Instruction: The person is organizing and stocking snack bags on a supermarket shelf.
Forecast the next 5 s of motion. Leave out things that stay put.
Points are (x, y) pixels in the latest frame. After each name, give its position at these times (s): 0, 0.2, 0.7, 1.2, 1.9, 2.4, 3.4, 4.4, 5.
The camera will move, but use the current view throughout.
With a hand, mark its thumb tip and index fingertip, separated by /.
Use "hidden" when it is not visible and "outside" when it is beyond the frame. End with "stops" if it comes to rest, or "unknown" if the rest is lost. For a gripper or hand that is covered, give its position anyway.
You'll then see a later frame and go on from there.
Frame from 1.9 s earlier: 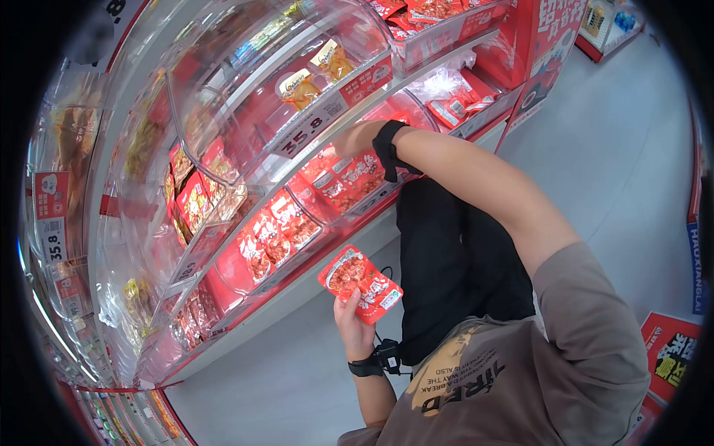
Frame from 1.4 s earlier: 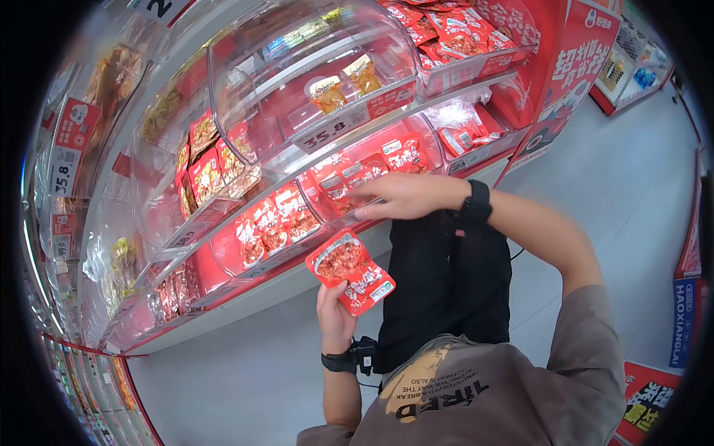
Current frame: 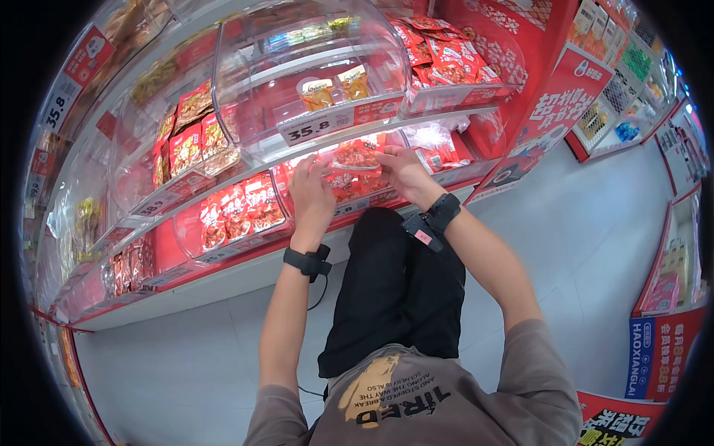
red fish snack pouch: (359, 155) (348, 151) (347, 151) (341, 154) hidden hidden hidden hidden hidden
red fish snack pouch: (451, 152) (451, 152) (451, 152) (451, 152) (451, 152) (452, 154) (438, 186) (358, 149) (358, 151)
left hand: (323, 178)/(322, 158) (337, 181)/(321, 162) (338, 182)/(322, 163) (338, 183)/(322, 164) (336, 185)/(321, 166) (335, 185)/(321, 167) (383, 214)/(369, 170) (349, 176)/(329, 159) (350, 178)/(329, 155)
right hand: (376, 152)/(373, 153) (364, 144)/(366, 138) (356, 134)/(361, 133) (352, 152)/(353, 152) (457, 149)/(457, 147) (452, 164)/(470, 161) (465, 173)/(464, 165) (368, 149)/(375, 140) (361, 148)/(375, 133)

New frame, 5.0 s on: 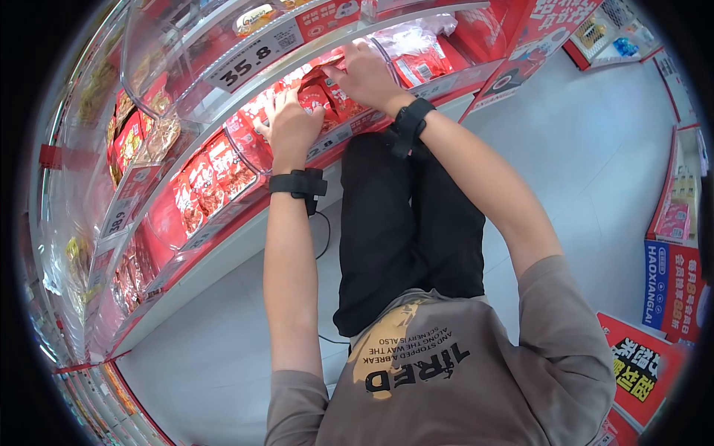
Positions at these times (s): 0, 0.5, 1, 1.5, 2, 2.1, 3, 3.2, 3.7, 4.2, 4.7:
red fish snack pouch: (422, 67) (422, 67) (422, 67) (430, 66) (429, 62) (439, 57) (387, 161) (324, 175) (363, 200) (370, 205) (374, 224)
left hand: (322, 108)/(291, 88) (316, 109)/(287, 94) (317, 109)/(288, 96) (304, 105)/(289, 98) (297, 105)/(289, 102) (297, 104)/(288, 101) (398, 213)/(354, 130) (283, 206)/(353, 153) (369, 211)/(366, 191) (365, 210)/(370, 196) (349, 204)/(362, 196)
right hand: (326, 70)/(340, 49) (321, 50)/(323, 50) (325, 83)/(333, 74) (437, 61)/(446, 43) (432, 58)/(443, 60) (447, 42)/(457, 45) (396, 127)/(383, 130) (390, 136)/(364, 125) (376, 175)/(372, 164) (368, 196)/(363, 182) (374, 203)/(368, 199)

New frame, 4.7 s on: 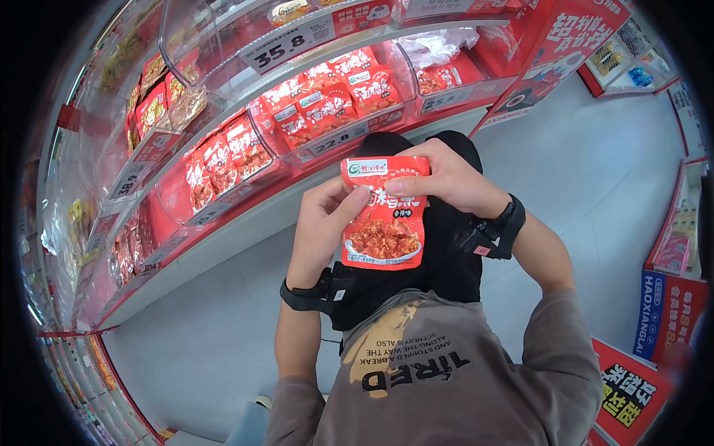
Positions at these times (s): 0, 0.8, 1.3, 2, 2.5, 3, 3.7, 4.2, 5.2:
red fish snack pouch: (384, 212) (399, 224) (399, 234) (395, 229) (376, 216) (365, 216) (366, 216) (364, 217) (347, 228)
left hand: (363, 189)/(375, 184) (382, 199)/(394, 206) (387, 214)/(394, 217) (382, 215)/(389, 218) (351, 199)/(369, 198) (343, 204)/(353, 202) (340, 202)/(357, 203) (346, 202)/(361, 202) (336, 217)/(348, 220)
right hand: (387, 189)/(380, 187) (401, 207)/(385, 199) (401, 220)/(387, 212) (395, 220)/(385, 214) (366, 207)/(356, 199) (355, 211)/(350, 202) (357, 208)/(350, 204) (357, 205)/(353, 204) (351, 208)/(346, 205)

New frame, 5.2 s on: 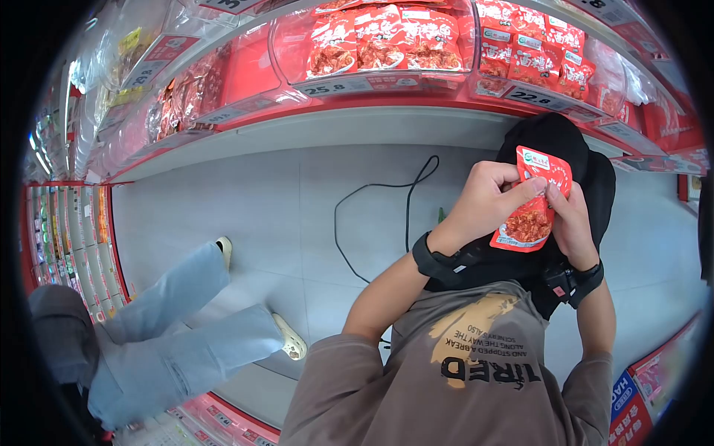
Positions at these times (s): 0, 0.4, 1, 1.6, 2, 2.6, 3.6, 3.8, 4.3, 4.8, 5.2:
red fish snack pouch: (533, 201) (526, 199) (514, 195) (518, 196) (536, 160) (645, 104) (568, 58) (583, 65) (599, 76) (579, 55) (601, 82)
left hand: (538, 184)/(536, 193) (531, 178)/(530, 184) (520, 182)/(522, 180) (523, 186)/(527, 180) (538, 177)/(537, 168) (537, 58)/(539, 31) (531, 58)/(530, 34) (530, 57)/(529, 35) (528, 57)/(522, 35) stops
right hand: (549, 183)/(534, 174) (539, 180)/(527, 169) (533, 169)/(508, 172) (532, 173)/(509, 178) (547, 162)/(532, 152) (643, 119)/(644, 103) (580, 65)/(578, 61) (606, 61)/(600, 56) (626, 100)/(623, 96) (603, 89)/(599, 84) (624, 109)/(618, 101)

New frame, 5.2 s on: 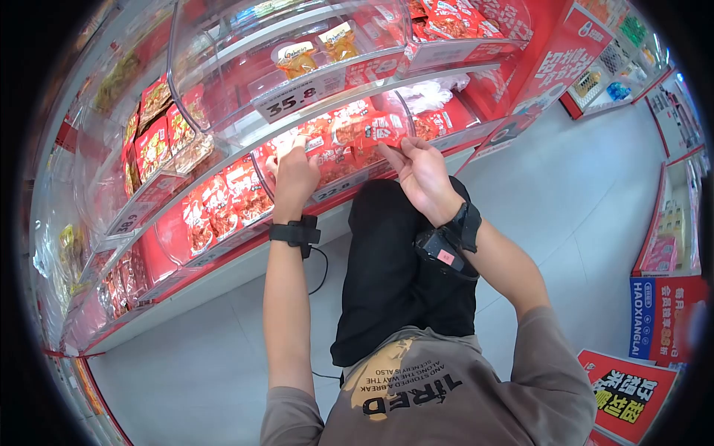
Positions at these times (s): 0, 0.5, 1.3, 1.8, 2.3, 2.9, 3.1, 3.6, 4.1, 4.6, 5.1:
red fish snack pouch: (374, 136) (335, 122) hidden hidden hidden hidden hidden hidden hidden hidden hidden
red fish snack pouch: (433, 125) (433, 125) (433, 125) (433, 125) (433, 125) (433, 125) (433, 125) (433, 125) (433, 125) (434, 121) (424, 202)
left hand: (316, 159)/(308, 140) (314, 157)/(306, 141) (316, 157)/(307, 140) (316, 158)/(307, 141) (318, 159)/(309, 141) (320, 160)/(310, 142) (321, 161)/(312, 144) (318, 160)/(309, 142) (321, 158)/(309, 137) (319, 155)/(309, 141) (430, 235)/(421, 197)
right hand: (406, 139)/(398, 136) (351, 97)/(344, 96) (346, 95)/(347, 99) (346, 97)/(345, 103) (344, 97)/(348, 101) (344, 102)/(344, 105) (344, 101)/(344, 105) (342, 117)/(341, 118) (449, 115)/(443, 114) (445, 121)/(449, 114) (448, 193)/(439, 177)

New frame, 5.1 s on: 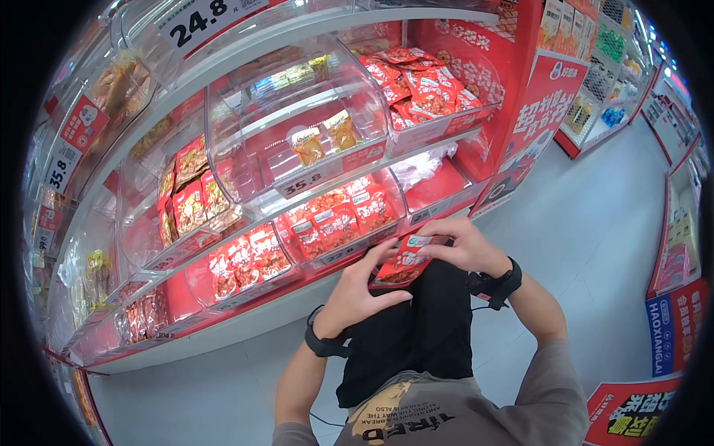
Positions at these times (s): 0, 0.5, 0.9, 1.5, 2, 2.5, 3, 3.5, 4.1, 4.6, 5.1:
red fish snack pouch: (404, 261) (333, 230) (317, 213) (321, 208) (329, 200) (322, 201) hidden hidden hidden hidden hidden
left hand: (409, 286)/(402, 257) (303, 277)/(295, 265) (322, 256)/(319, 239) (326, 229)/(308, 213) (328, 228)/(306, 210) (328, 227)/(310, 214) (331, 226)/(312, 213) (328, 227)/(311, 212) (324, 226)/(310, 212) (331, 236)/(336, 220) (354, 137)/(351, 130)
right hand: (424, 252)/(417, 240) (353, 227)/(343, 217) (342, 211)/(330, 201) (327, 197)/(324, 192) (342, 190)/(346, 191) (336, 193)/(335, 186) (320, 199)/(313, 195) (319, 214)/(323, 210) (438, 94)/(444, 74) (414, 124)/(436, 93) (414, 122)/(432, 95)

